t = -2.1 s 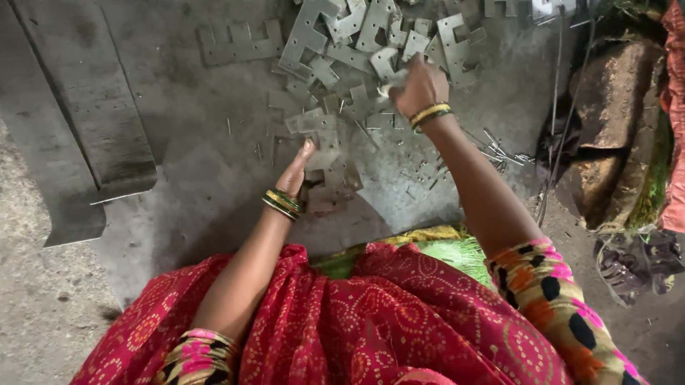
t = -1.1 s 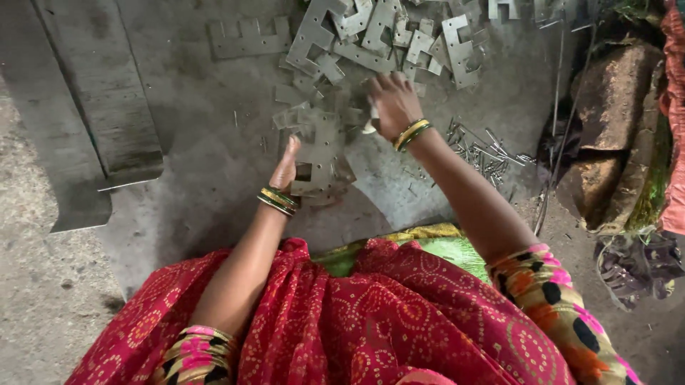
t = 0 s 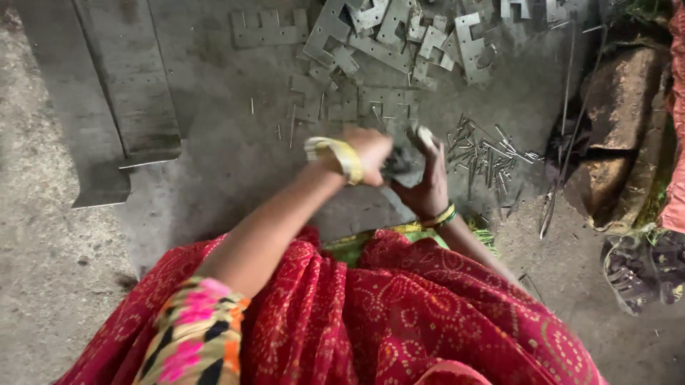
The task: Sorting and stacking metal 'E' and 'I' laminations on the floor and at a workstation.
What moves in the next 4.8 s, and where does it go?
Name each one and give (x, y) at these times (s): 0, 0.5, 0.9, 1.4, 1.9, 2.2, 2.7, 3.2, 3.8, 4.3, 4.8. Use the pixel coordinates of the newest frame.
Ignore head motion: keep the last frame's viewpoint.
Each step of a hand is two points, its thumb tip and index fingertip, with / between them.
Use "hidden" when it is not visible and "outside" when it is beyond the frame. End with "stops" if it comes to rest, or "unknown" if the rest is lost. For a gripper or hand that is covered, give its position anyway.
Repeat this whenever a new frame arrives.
thick stack of E-shaped metal laminations: (398, 160) (375, 170) (380, 171) (375, 182) (378, 170) (386, 171) (369, 159) (304, 130) (166, 56) outside outside
long metal strip with bent ends: (128, 51) (128, 51) (128, 51) (128, 51) (128, 51) (128, 51) (128, 51) (114, 18) (169, 56) (163, 47) (161, 45)
left hand: (377, 179)/(381, 155) (348, 133)/(365, 135) (337, 128)/(361, 115) (358, 195)/(375, 152) (343, 172)/(364, 145) (347, 173)/(365, 144) (283, 195)/(302, 169) (181, 165)/(178, 164) (213, 191)/(210, 170) (204, 183)/(208, 163) (231, 157)/(224, 140)
right hand: (381, 179)/(412, 134) (375, 190)/(408, 154) (376, 190)/(418, 150) (392, 197)/(399, 165) (384, 188)/(398, 158) (391, 201)/(431, 158) (376, 184)/(389, 152) (303, 142)/(312, 125) (169, 69)/(145, 21) outside (403, 66)/(405, 39)

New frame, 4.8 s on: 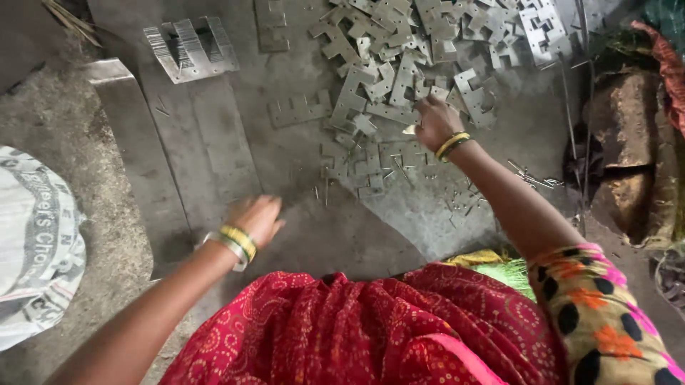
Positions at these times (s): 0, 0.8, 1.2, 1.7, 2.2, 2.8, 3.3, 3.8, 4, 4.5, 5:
small stack of E-shaped metal laminations: hidden hidden hidden hidden (418, 165) (384, 194) (400, 184) (389, 173) (394, 171) (390, 166) (395, 161)
single E-shaped metal lamination: (301, 110) (309, 103) (353, 132) (414, 168) (414, 162) hidden hidden hidden hidden hidden hidden
left hand: (282, 222)/(274, 208) (303, 121)/(292, 99) (364, 137)/(359, 132) (399, 184)/(417, 178) (399, 193)/(420, 183) (393, 182)/(394, 178) (391, 143)/(407, 159) (398, 149)/(402, 155) (396, 144)/(403, 155) (396, 152)/(399, 151) (368, 128)/(402, 136)
right hand: (419, 125)/(417, 104) (477, 113)/(474, 93) (464, 143)/(460, 128) (461, 161)/(457, 142) (442, 182)/(433, 159) (467, 158)/(456, 133) (457, 159)/(440, 143) (457, 151)/(455, 149) (450, 144)/(436, 129) (450, 131)/(444, 119) (452, 162)/(464, 151)

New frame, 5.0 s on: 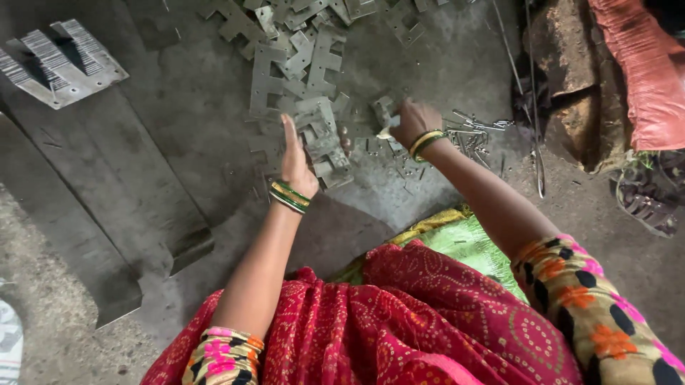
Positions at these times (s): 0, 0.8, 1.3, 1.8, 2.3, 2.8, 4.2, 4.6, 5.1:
small stack of E-shaped metal laminations: (322, 143) (307, 162) (292, 171) (294, 176) (296, 178) (298, 180) (292, 169) (305, 174) (294, 168)
left hand: (280, 115)/(324, 114) (282, 135)/(312, 142) (255, 146)/(291, 144) (253, 152)/(289, 145) (250, 155)/(305, 157) (253, 155)/(302, 156) (248, 144)/(291, 140) (271, 144)/(310, 147) (260, 142)/(305, 147)
right hand: (390, 127)/(402, 112) (358, 145)/(365, 115) (335, 165)/(356, 134) (346, 147)/(356, 123) (346, 163)/(363, 115) (354, 156)/(370, 110) (370, 184)/(371, 172) (421, 121)/(420, 107) (341, 61)/(311, 45)

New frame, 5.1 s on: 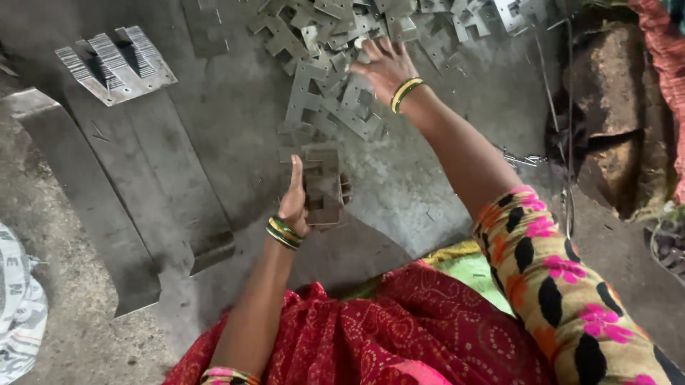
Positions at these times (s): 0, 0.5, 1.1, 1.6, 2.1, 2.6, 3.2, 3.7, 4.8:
small stack of E-shaped metal laminations: (322, 185) (320, 172) (311, 172) (311, 177) (320, 183) (336, 192) (404, 180) (388, 174) (417, 188)
left hand: (293, 157)/(334, 165) (280, 139)/(327, 142) (285, 151)/(314, 150) (263, 156)/(294, 148) (274, 157)/(310, 149) (302, 158)/(334, 157) (406, 209)/(392, 171) (332, 150)/(345, 131) (395, 181)/(396, 173)
right hand: (378, 85)/(351, 67) (373, 95)/(366, 96) (375, 103)/(362, 81) (354, 119)/(351, 98) (424, 124)/(418, 112) (396, 154)/(389, 136) (398, 197)/(419, 162) (405, 189)/(422, 153) (421, 203)/(440, 171)

